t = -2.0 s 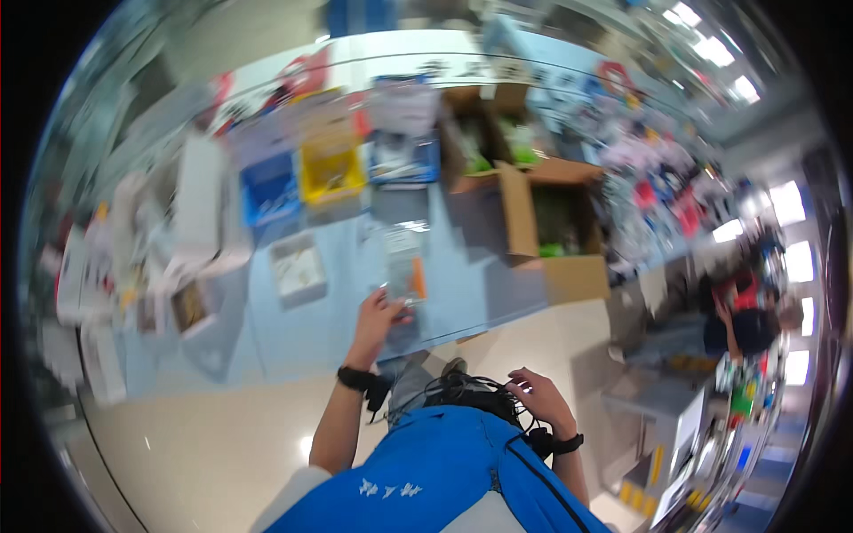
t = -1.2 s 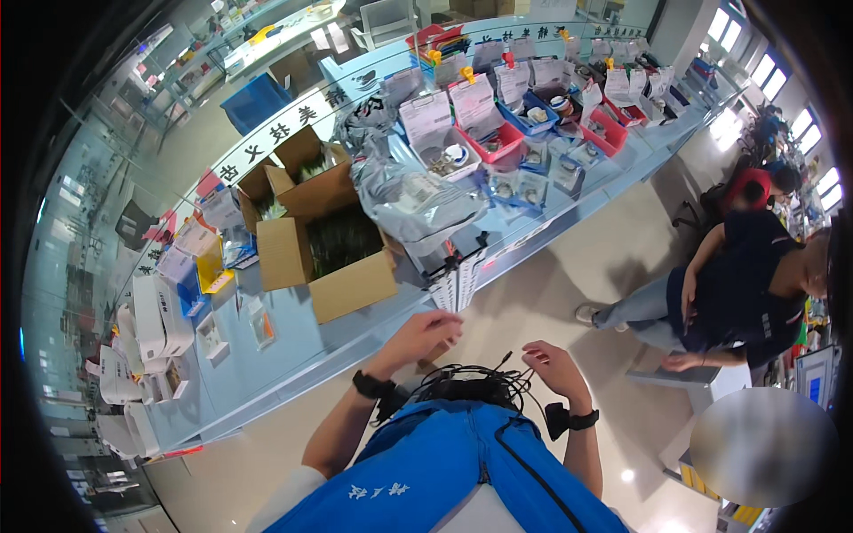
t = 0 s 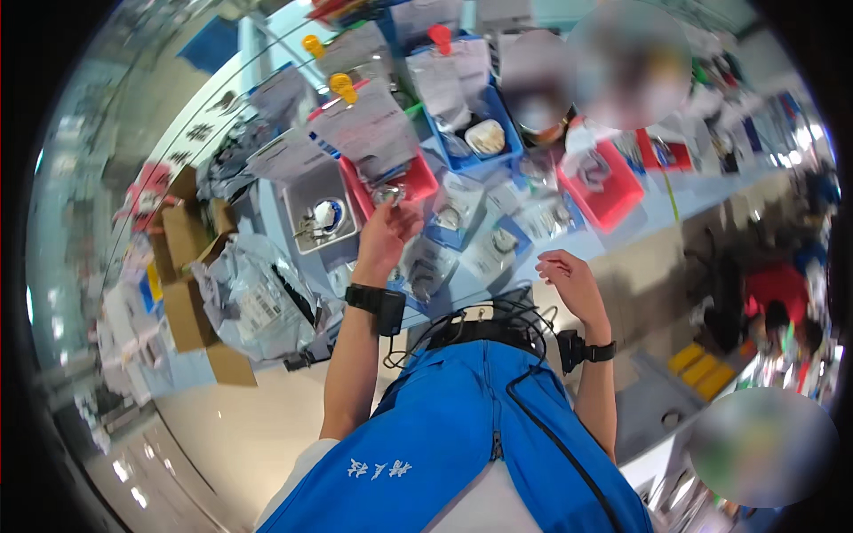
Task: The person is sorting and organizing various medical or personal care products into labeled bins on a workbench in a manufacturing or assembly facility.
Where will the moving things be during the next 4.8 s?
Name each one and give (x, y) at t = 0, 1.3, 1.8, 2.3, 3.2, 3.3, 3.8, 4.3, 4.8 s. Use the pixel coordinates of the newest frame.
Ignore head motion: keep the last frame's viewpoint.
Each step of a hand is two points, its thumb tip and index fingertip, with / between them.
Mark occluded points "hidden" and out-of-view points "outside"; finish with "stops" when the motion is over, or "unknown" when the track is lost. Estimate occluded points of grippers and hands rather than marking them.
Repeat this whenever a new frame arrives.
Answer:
white bin with dental articulator and clipboard: (320, 209) (325, 209) (329, 229) stops
red bin with clipboard and yellow clip: (389, 177) (425, 183) stops
blue bin with white ring, packet and clipboard: (284, 113) (284, 113) (284, 113) (299, 141) (506, 125) (526, 142) (520, 182) (537, 220) (536, 228)
green bin with clipboard and yellow clip: (386, 96) (386, 96) (386, 96) (386, 96) (380, 98) (365, 98) (314, 69) (383, 174) (510, 247)
left hand: (390, 202)/(408, 208) (342, 224)/(356, 246) (359, 254)/(367, 249) (377, 244)/(397, 244) (379, 126)/(380, 134) (361, 129)/(364, 139) (290, 104)/(301, 117) (331, 220)/(339, 222) (477, 279)/(478, 283)
right hand: (552, 268)/(548, 262) (378, 178)/(374, 167) (344, 151)/(353, 145) (335, 143)/(343, 154) (590, 189)/(581, 196) (599, 208)/(589, 213) (575, 238)/(565, 232) (584, 265)/(575, 249) (549, 263)/(544, 246)

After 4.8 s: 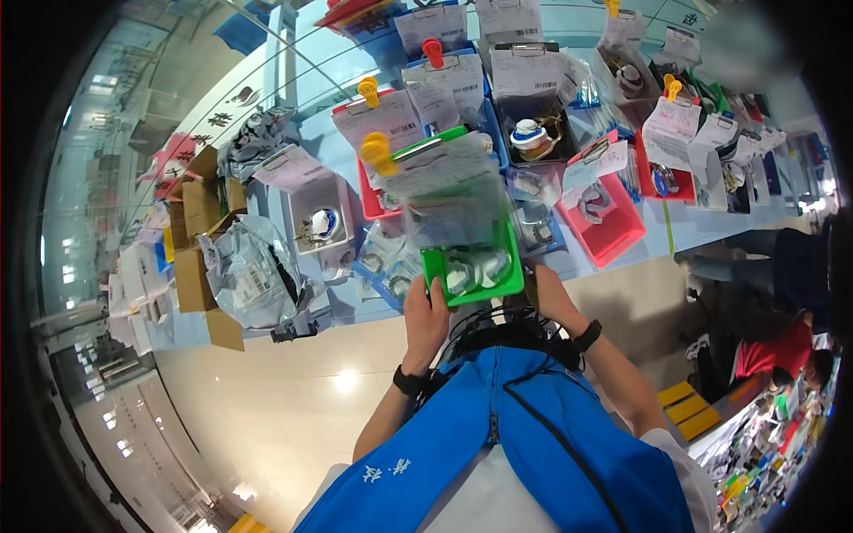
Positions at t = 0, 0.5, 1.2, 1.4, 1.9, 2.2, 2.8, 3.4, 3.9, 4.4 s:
white bin with dental articulator and clipboard: (320, 217) (320, 217) (320, 217) (320, 217) (320, 217) (310, 192) (276, 132) stops
red bin with clipboard and yellow clip: (380, 187) (380, 187) (380, 187) (393, 178) (376, 120) stops
blue bin with white ring, packet and clipboard: (512, 240) (501, 273) (477, 248) (405, 297) (388, 316) (392, 315) (398, 310) (399, 313) (406, 316) (411, 311)
green bin with clipboard and yellow clip: (469, 256) (465, 249) (404, 261) (334, 313) (332, 347) (338, 344) (339, 326) (342, 332) (346, 329) (355, 321)
blue bin with dental cast and red clip: (473, 131) (473, 131) (473, 131) (473, 131) (473, 131) (473, 131) (447, 137) (348, 174) (286, 149) (286, 149)
blue bin with plastic packets and clipboard: (437, 53) (437, 53) (437, 53) (437, 53) (437, 53) (437, 53) (437, 53) (437, 53) (437, 53) (443, 125)
left hand: (444, 280)/(446, 284) (406, 226)/(404, 208) (370, 219)/(366, 212) (295, 284)/(299, 277) (320, 331)/(315, 324) (319, 328)/(315, 320) (325, 305)/(323, 296) (326, 311)/(321, 301) (322, 308)/(319, 300) (329, 296)/(326, 287)
right hand: (524, 275)/(523, 258) (528, 259)/(523, 238) (504, 238)/(500, 221) (432, 213)/(431, 200) (360, 212)/(357, 192) (356, 225)/(356, 217) (449, 165)/(459, 158) (397, 225)/(403, 219) (435, 117)/(445, 108) (451, 157)/(460, 165)

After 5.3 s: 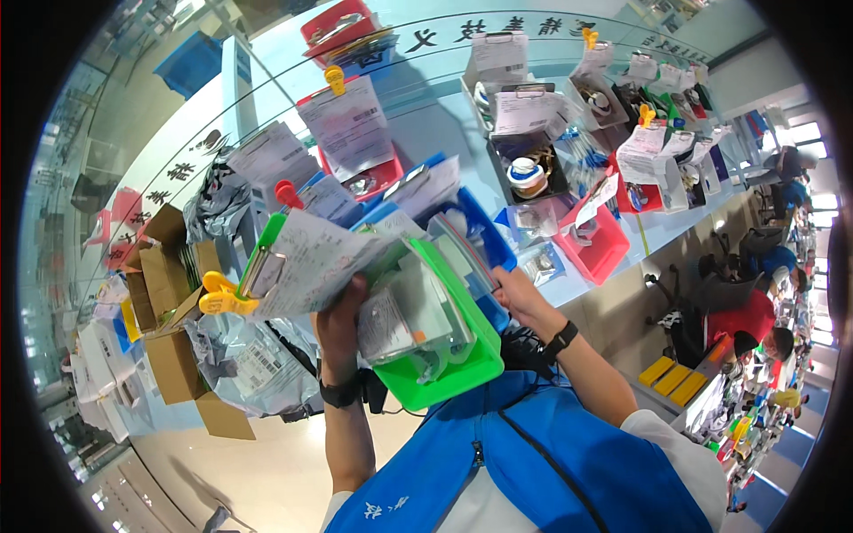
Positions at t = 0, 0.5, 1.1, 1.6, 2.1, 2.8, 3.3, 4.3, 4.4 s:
blue bin with white ring, packet and clipboard: (476, 290) (527, 276) (510, 284) (506, 343) (497, 351) (495, 346) (530, 329) (495, 334) (508, 325)
green bin with clipboard and yellow clip: (429, 326) (489, 305) (473, 315) (482, 387) (473, 396) (479, 395) (514, 369) (457, 384) (470, 363)
blue bin with plastic packets and clipboard: (469, 237) (550, 272) (540, 255) (538, 302) (525, 305) (529, 306) (559, 293) (529, 312) (544, 303)
black bin with dental articulator and clipboard: (528, 169) (528, 169) (528, 169) (521, 172) (491, 177) stops
white bin with bagged orange tool and clipboard: (497, 87) (497, 87) (497, 87) (497, 87) (497, 87) (520, 107) (522, 110) (665, 150) (686, 183)
left hand: (359, 278)/(360, 265) (430, 252)/(415, 240) (411, 277)/(394, 268) (450, 389)/(422, 379) (432, 402)/(422, 390) (473, 403)/(438, 388) (509, 368)/(473, 345) (418, 326)/(398, 317) (420, 344)/(402, 335)
right hand: (494, 274)/(488, 282) (526, 283)/(511, 264) (590, 284)/(577, 273) (549, 180)/(542, 179) (537, 127)/(530, 146) (534, 123)/(526, 127) (544, 123)/(537, 122) (669, 183)/(654, 174) (689, 214)/(675, 205)

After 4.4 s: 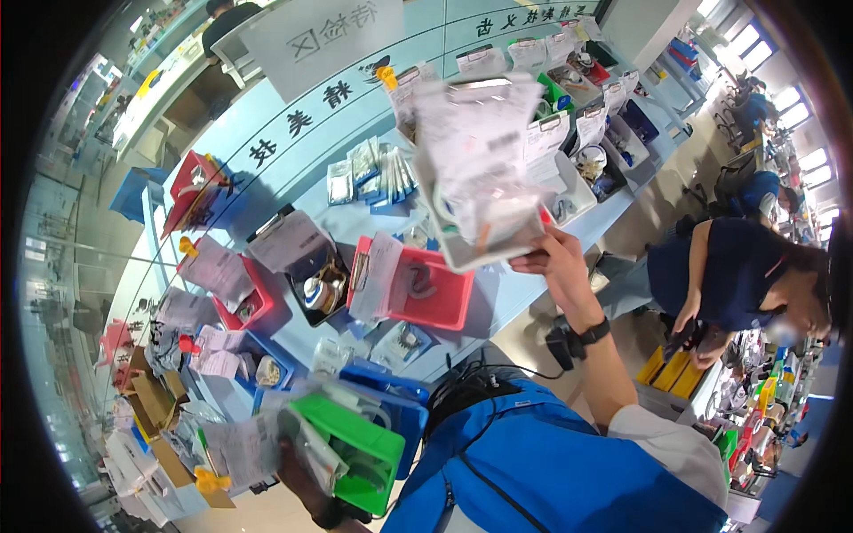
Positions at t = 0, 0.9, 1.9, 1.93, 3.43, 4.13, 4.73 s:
blue bin with white ring, packet and clipboard: (380, 412) (521, 312) (746, 151) (746, 149) (719, 74) (712, 47) (704, 59)
green bin with clipboard and yellow clip: (346, 450) (487, 322) (735, 137) (735, 135) (712, 66) (714, 53) (708, 63)
blue bin with plastic packets and clipboard: (399, 389) (536, 309) hidden hidden (719, 78) (706, 70) (696, 63)
white bin with bagged orange tool and clipboard: (485, 220) (675, 238) (750, 171) (750, 168) (715, 71) (706, 53) (706, 53)
left hand: (289, 443)/(287, 435) (444, 285)/(437, 279) (728, 112)/(723, 107) (728, 110)/(723, 106) (706, 53)/(699, 52) (707, 43)/(702, 41) (701, 51)/(696, 51)
right hand: (544, 238)/(527, 231) (668, 280)/(661, 273) (749, 204)/(745, 199) (749, 201)/(746, 197) (721, 81)/(721, 82) (710, 63)/(707, 65) (705, 65)/(704, 66)

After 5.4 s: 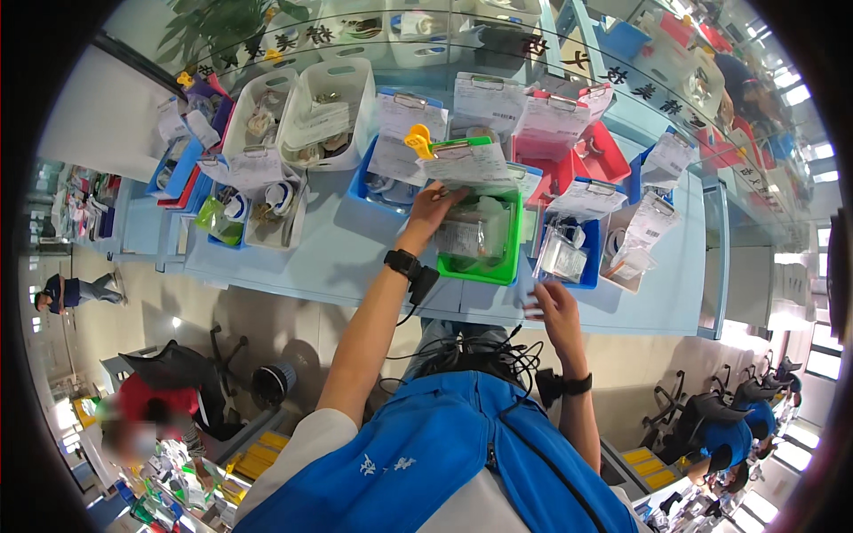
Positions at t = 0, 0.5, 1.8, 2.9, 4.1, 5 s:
green bin with clipboard and yellow clip: (480, 233) (478, 251) hidden hidden hidden hidden
left hand: (471, 195)/(465, 186) (457, 245)/(432, 208) (178, 348)/(185, 345) (92, 274)/(96, 273) (85, 188)/(86, 185) (104, 186)/(107, 188)
right hand: (541, 287)/(536, 291) (521, 279)/(513, 279) (159, 320)/(163, 319) (100, 247)/(103, 246) (135, 190)/(139, 187) (127, 182)/(132, 177)

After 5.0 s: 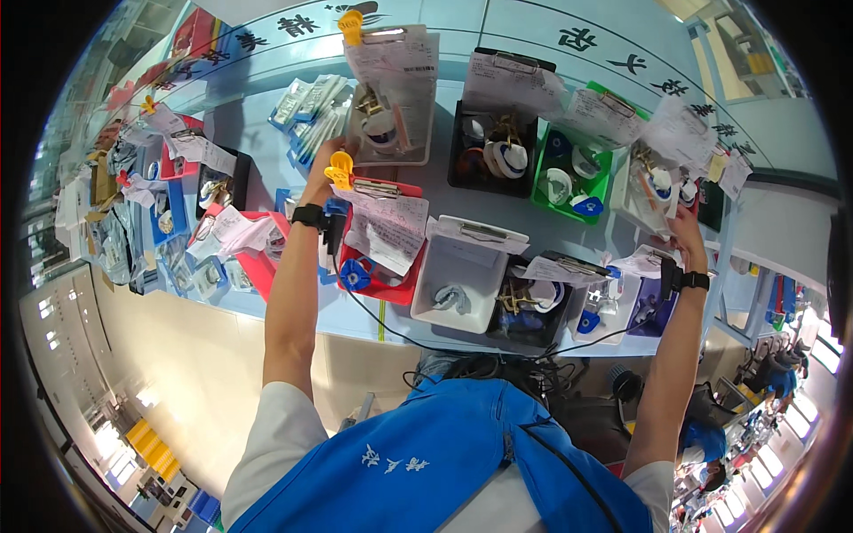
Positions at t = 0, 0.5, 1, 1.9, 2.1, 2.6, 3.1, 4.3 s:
white bin with articulator and yellow 368 clip: (391, 123) (298, 114) (221, 173) (687, 409) (723, 418) (758, 394) (776, 371) (799, 319)
white bin with articulator and orange tool: (653, 189) (680, 193) (693, 328) (702, 442) (705, 442) (719, 422) (753, 399) (797, 338)
left hand: (360, 141)/(359, 148) (267, 150)/(271, 154) (202, 210)/(211, 205) (655, 397)/(647, 393) (710, 405)/(703, 401) (752, 380)/(748, 379) (771, 361)/(768, 360) (792, 321)/(791, 319)
right hand: (670, 218)/(668, 205) (699, 226)/(693, 210) (694, 339)/(696, 327) (681, 452)/(680, 450) (685, 452)/(683, 453) (707, 440)/(704, 439) (743, 412)/(740, 411) (791, 343)/(790, 341)

